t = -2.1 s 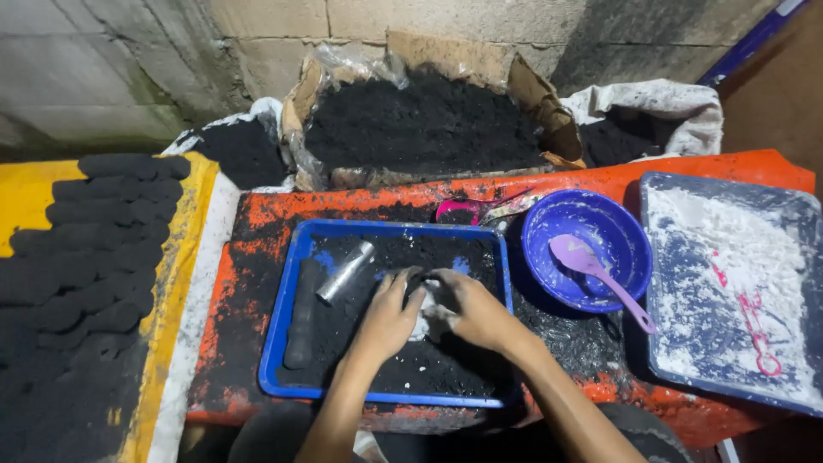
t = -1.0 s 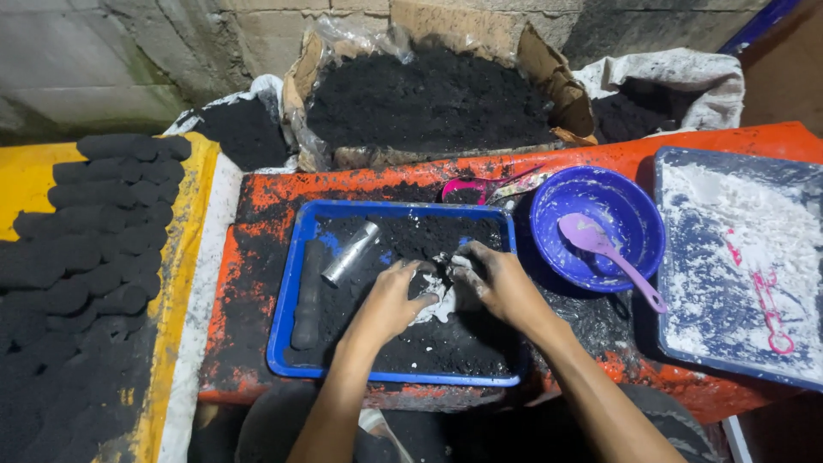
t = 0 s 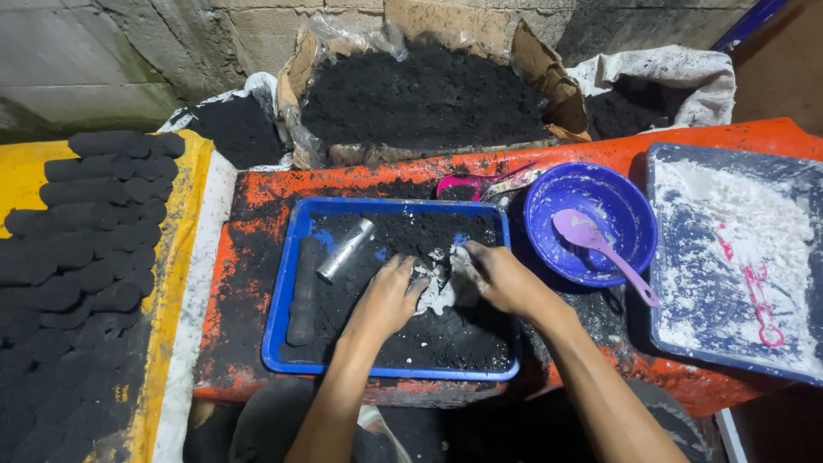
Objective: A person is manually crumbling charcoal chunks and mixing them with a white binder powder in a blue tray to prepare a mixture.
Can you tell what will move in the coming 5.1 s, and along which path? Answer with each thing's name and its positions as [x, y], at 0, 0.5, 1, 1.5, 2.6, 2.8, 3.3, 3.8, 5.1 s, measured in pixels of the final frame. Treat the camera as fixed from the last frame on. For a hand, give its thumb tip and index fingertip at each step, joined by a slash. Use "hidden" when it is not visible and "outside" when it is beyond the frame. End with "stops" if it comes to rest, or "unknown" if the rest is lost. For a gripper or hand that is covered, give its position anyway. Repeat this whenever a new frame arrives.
black charcoal and white binder mixture: [437, 289] [430, 293] [424, 289] [417, 294] [417, 280] [420, 280] [435, 273] [434, 277] [426, 281]
left hand: [422, 283]/[414, 262] [413, 261]/[404, 280] [395, 253]/[366, 243] [424, 324]/[408, 258] [407, 275]/[398, 258] [412, 284]/[400, 251] [422, 283]/[424, 252] [426, 273]/[413, 264] [412, 289]/[406, 267]
right hand: [465, 272]/[463, 254] [457, 284]/[453, 263] [469, 288]/[466, 260] [428, 305]/[421, 257] [431, 269]/[438, 252] [432, 274]/[440, 280] [457, 276]/[454, 260] [449, 280]/[443, 255] [451, 262]/[452, 240]

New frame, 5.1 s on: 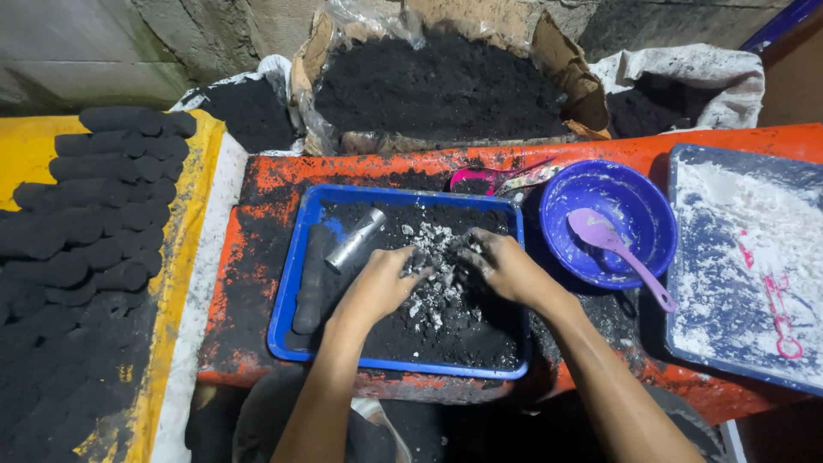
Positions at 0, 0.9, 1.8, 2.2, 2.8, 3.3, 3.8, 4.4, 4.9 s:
left hand: [423, 284]/[417, 261] [416, 266]/[412, 244] [428, 258]/[413, 249] [451, 296]/[447, 261] [427, 275]/[416, 256] [427, 277]/[415, 250] [433, 275]/[422, 252] [438, 287]/[420, 251] [431, 288]/[432, 258]
right hand: [464, 258]/[465, 235] [452, 265]/[449, 243] [468, 275]/[465, 250] [478, 272]/[478, 249] [465, 297]/[447, 254] [466, 258]/[468, 240] [471, 272]/[473, 243] [477, 267]/[477, 241] [473, 260]/[476, 237]

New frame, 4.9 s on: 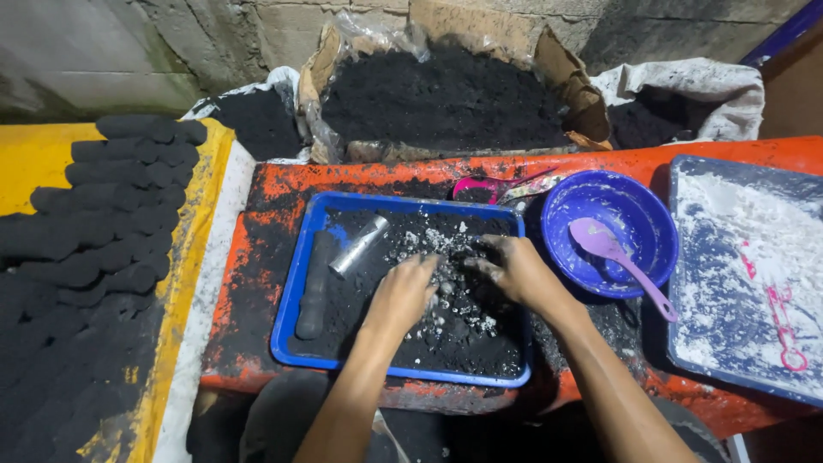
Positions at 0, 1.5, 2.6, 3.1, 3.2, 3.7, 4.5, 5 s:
left hand: [434, 293]/[436, 263] [432, 267]/[419, 257] [470, 319]/[442, 267] [451, 259]/[433, 254] [457, 259]/[436, 260] [434, 282]/[427, 260] [431, 279]/[415, 261] [433, 281]/[418, 257]
right hand: [476, 265]/[479, 243] [476, 271]/[477, 268] [475, 266]/[473, 236] [479, 274]/[483, 268] [471, 263]/[476, 244] [475, 260]/[482, 253] [455, 271]/[452, 255] [467, 260]/[467, 235]

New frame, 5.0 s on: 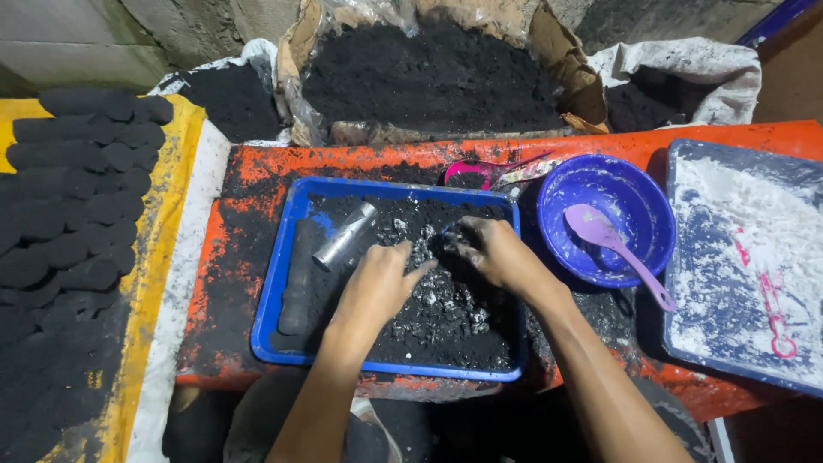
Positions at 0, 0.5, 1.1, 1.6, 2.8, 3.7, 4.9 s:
left hand: [425, 275]/[408, 249] [415, 283]/[409, 257] [418, 276]/[413, 255] [429, 275]/[417, 254] [445, 256]/[418, 239] [419, 268]/[408, 251] [430, 266]/[416, 248]
right hand: [461, 251]/[461, 224] [459, 263]/[456, 238] [467, 244]/[465, 218] [451, 249]/[455, 212] [433, 265]/[430, 264] [441, 263]/[440, 222] [460, 260]/[461, 232]

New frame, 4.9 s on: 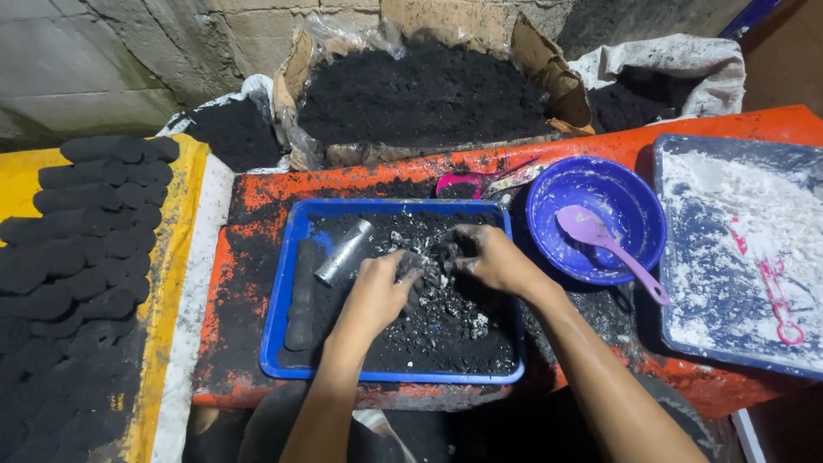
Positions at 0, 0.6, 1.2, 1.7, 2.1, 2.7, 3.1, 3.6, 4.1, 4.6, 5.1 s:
left hand: [420, 275]/[407, 259] [418, 265]/[402, 254] [454, 304]/[403, 254] [426, 294]/[429, 259] [422, 269]/[400, 245] [418, 284]/[397, 249] [399, 308]/[400, 270] [417, 289]/[391, 256] [451, 307]/[450, 273] [413, 272]/[406, 274] [403, 297]/[389, 268]
right hand: [451, 268]/[451, 241] [413, 334]/[426, 237] [443, 257]/[441, 243] [452, 250]/[451, 232] [457, 254]/[452, 230] [472, 303]/[441, 243] [447, 291]/[437, 251] [443, 258]/[450, 264] [454, 251]/[458, 237] [457, 270]/[457, 257] [464, 267]/[459, 250]

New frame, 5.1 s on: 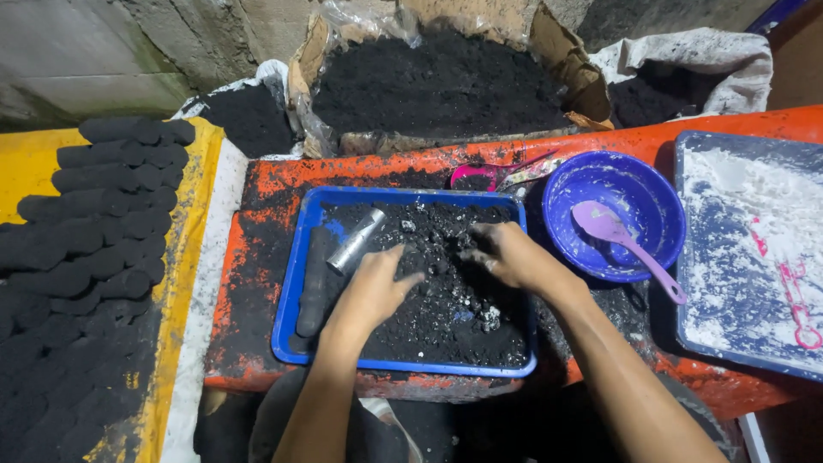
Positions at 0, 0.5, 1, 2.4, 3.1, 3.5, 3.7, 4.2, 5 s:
left hand: [417, 286]/[403, 258] [417, 278]/[404, 237] [436, 278]/[433, 259] [437, 262]/[430, 258] [412, 280]/[409, 236] [423, 265]/[410, 229] [420, 264]/[415, 242] [445, 311]/[394, 261] [418, 257]/[407, 238]
right hand: [478, 259]/[472, 242] [472, 253]/[466, 210] [481, 271]/[475, 232] [468, 236]/[469, 230] [446, 277]/[435, 249] [469, 256]/[464, 219] [472, 264]/[469, 228] [463, 335]/[501, 249] [474, 262]/[480, 230]

